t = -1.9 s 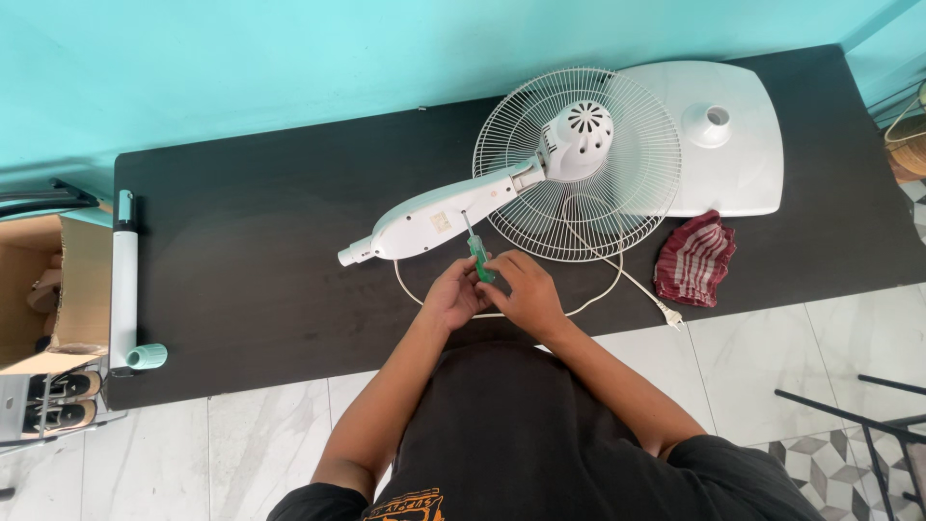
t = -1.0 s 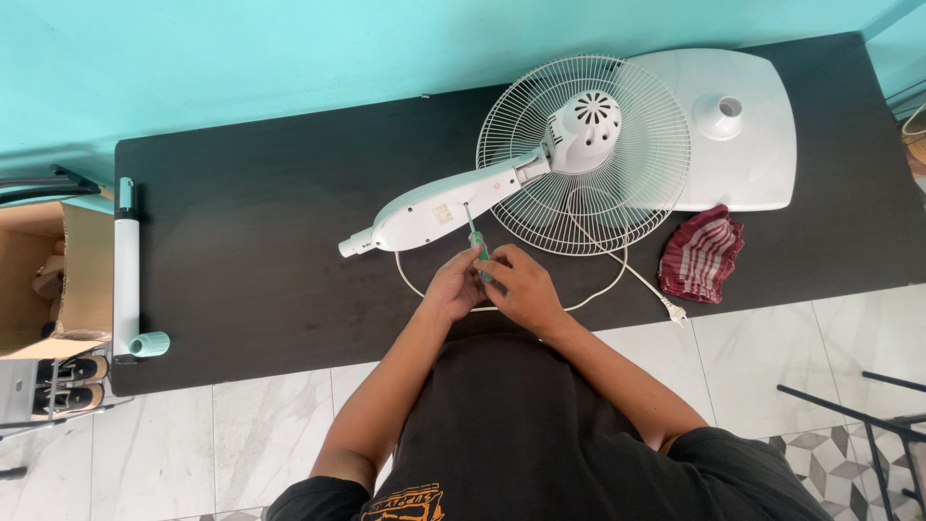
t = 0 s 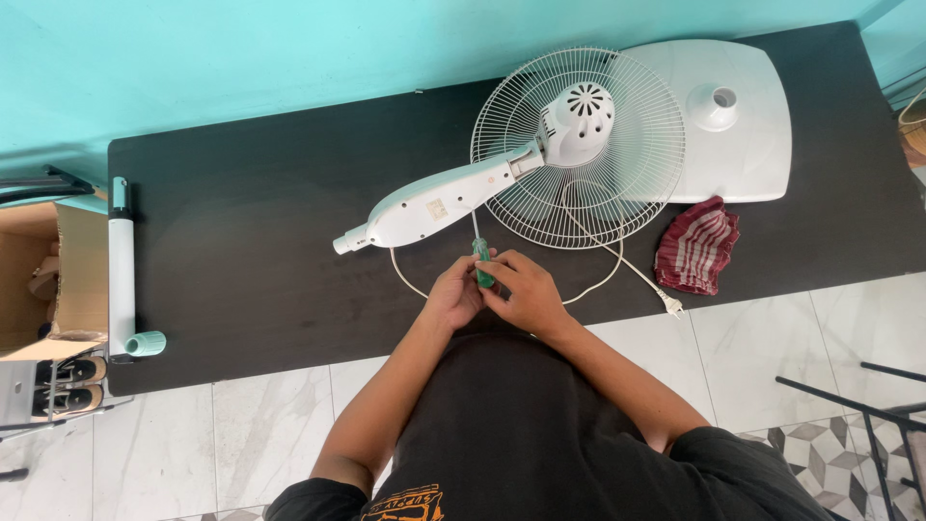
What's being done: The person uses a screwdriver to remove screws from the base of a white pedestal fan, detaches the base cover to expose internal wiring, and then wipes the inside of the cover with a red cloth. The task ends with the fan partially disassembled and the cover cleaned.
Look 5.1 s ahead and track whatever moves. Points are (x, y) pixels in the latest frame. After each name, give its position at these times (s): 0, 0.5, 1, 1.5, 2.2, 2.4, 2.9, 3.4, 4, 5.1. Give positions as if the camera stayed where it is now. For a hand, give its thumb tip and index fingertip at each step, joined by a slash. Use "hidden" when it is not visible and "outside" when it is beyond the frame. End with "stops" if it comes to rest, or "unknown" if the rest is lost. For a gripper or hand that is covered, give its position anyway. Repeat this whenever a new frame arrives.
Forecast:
green-handled screwdriver: (480, 250) (487, 254) (479, 238) (476, 233) stops
left hand: (474, 255)/(492, 252) (489, 260)/(496, 265) (478, 242)/(490, 246) (469, 235)/(489, 236) stops
right hand: (485, 288)/(479, 264) (496, 294)/(494, 263) (489, 275)/(490, 250) (481, 266)/(480, 241) (491, 268)/(473, 249) (491, 268)/(473, 250) (485, 268)/(477, 240) (484, 267)/(475, 246) (481, 269)/(483, 247) (484, 270)/(475, 244)

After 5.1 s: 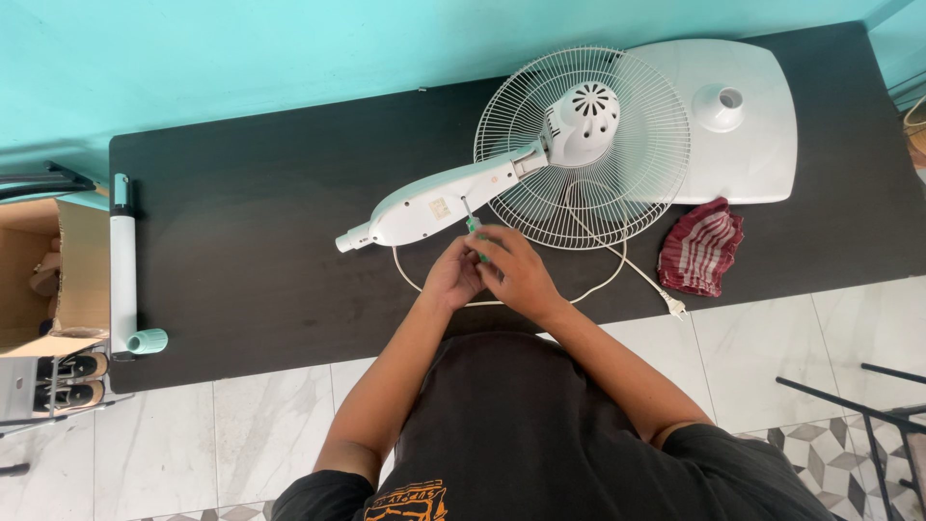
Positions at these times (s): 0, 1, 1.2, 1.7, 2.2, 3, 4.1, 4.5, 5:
green-handled screwdriver: (475, 227) (474, 235) (475, 232) (483, 263) (459, 295) (480, 260) (446, 246) stops
white fan head with grille and neck: (551, 151) (551, 151) (551, 151) (551, 151) (551, 151) (551, 151) (531, 149) stops
left hand: (470, 234)/(483, 238) (468, 234)/(491, 238) (474, 232)/(489, 240) (486, 262)/(497, 270) (443, 292)/(449, 295) (369, 274)/(340, 249) (370, 251)/(362, 235) (372, 252)/(367, 237) (376, 258)/(374, 244)
right hand: (483, 269)/(473, 244) (484, 268)/(478, 250) (491, 270)/(474, 256) (499, 299)/(487, 284) (493, 305)/(495, 291) (518, 259)/(516, 250) (441, 232)/(427, 189) (418, 241)/(376, 204) (410, 228)/(385, 209)

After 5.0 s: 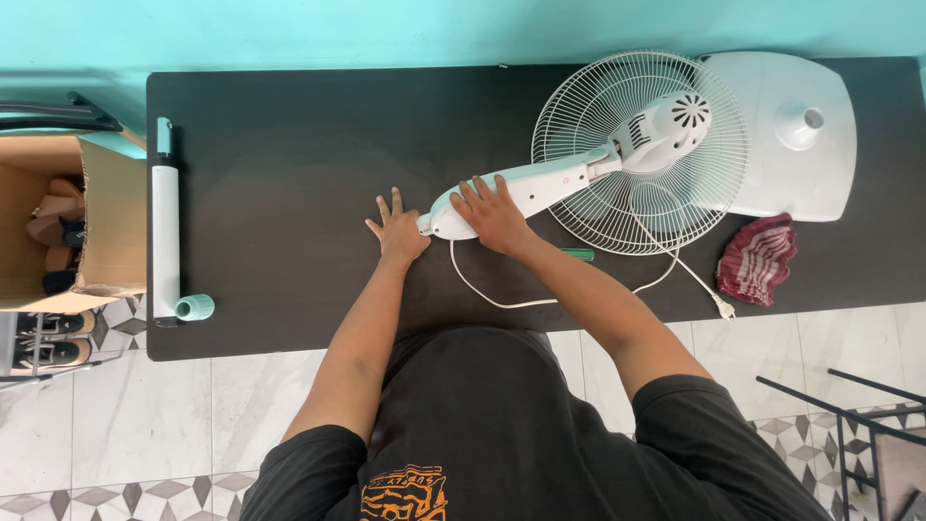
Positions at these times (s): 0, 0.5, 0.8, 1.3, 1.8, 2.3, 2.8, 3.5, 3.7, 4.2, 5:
right hand: (477, 217)/(455, 193) (477, 218)/(455, 196) (473, 213)/(452, 193) (472, 213)/(453, 193) (470, 214)/(451, 193) (473, 215)/(452, 195) (474, 214)/(448, 190) (539, 210)/(515, 165) (536, 200)/(520, 169) (537, 206)/(521, 171) (534, 198)/(518, 167)

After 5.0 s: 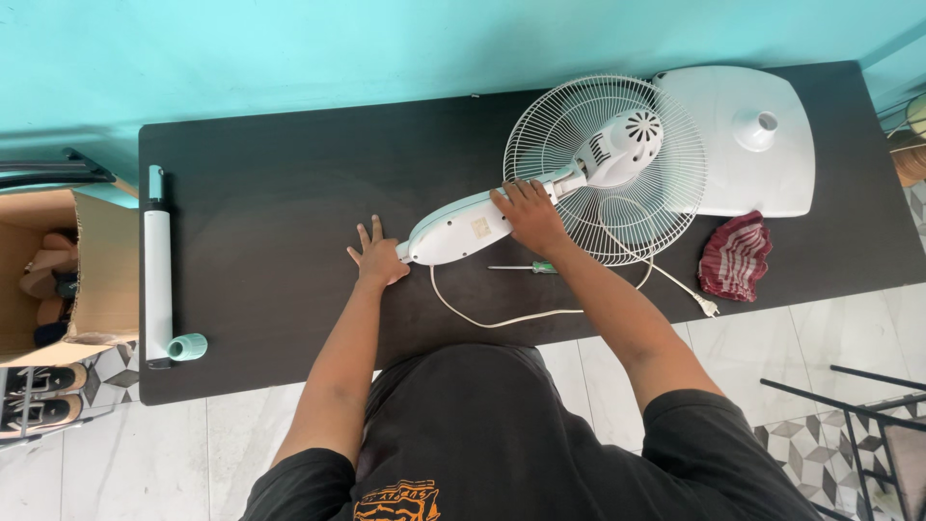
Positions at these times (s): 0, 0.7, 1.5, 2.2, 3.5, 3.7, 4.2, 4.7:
white plastic fan cover: (480, 226) (488, 227) (489, 227) (486, 229) (485, 226) (482, 237) (464, 246) (427, 253)
left hand: (400, 272)/(401, 253) (410, 273)/(407, 256) (409, 272)/(407, 253) (408, 274)/(406, 253) (442, 281)/(398, 241) (455, 288)/(431, 232) (440, 300)/(409, 257) (408, 308)/(373, 273)
right hand: (511, 217)/(493, 189) (524, 222)/(501, 193) (522, 221)/(504, 191) (523, 233)/(502, 193) (531, 239)/(507, 192) (526, 250)/(499, 205) (524, 263)/(535, 254) (521, 281)/(518, 275)

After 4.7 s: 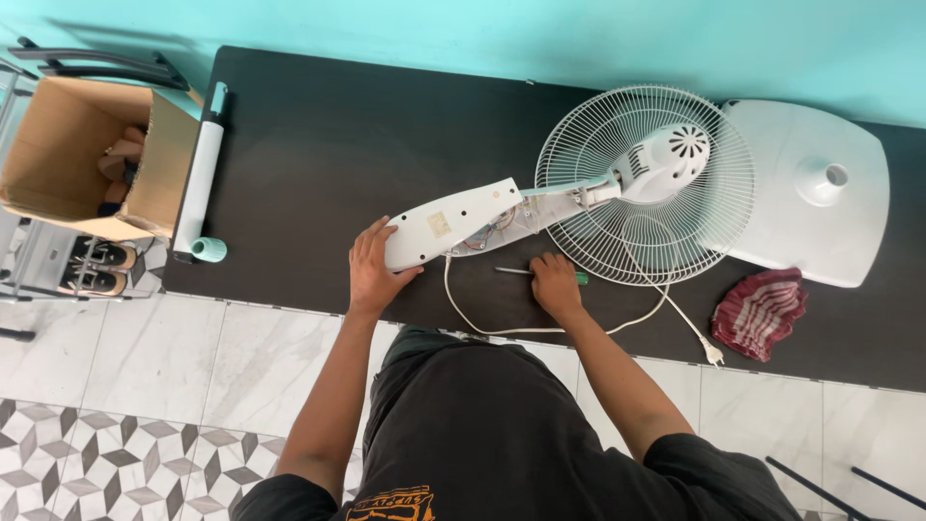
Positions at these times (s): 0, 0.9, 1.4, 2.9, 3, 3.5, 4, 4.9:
green-handled screwdriver: (544, 274) (494, 192) (493, 180) (497, 147) (490, 133) (404, 161) (350, 152) (422, 134)
white plastic fan cover: (449, 223) (420, 201) (429, 196) (435, 191) (433, 188) (443, 202) stops
left hand: (418, 270)/(393, 228) (382, 239)/(366, 189) (382, 207)/(379, 194) (387, 202)/(388, 196) (387, 202)/(388, 196) (397, 203)/(399, 201) stops
right hand: (536, 276)/(534, 270) (494, 206)/(489, 170) (498, 189)/(493, 181) (506, 161)/(504, 158) (500, 148)/(497, 151) (422, 173)/(420, 167) (371, 170)/(372, 164) (446, 138)/(446, 139)

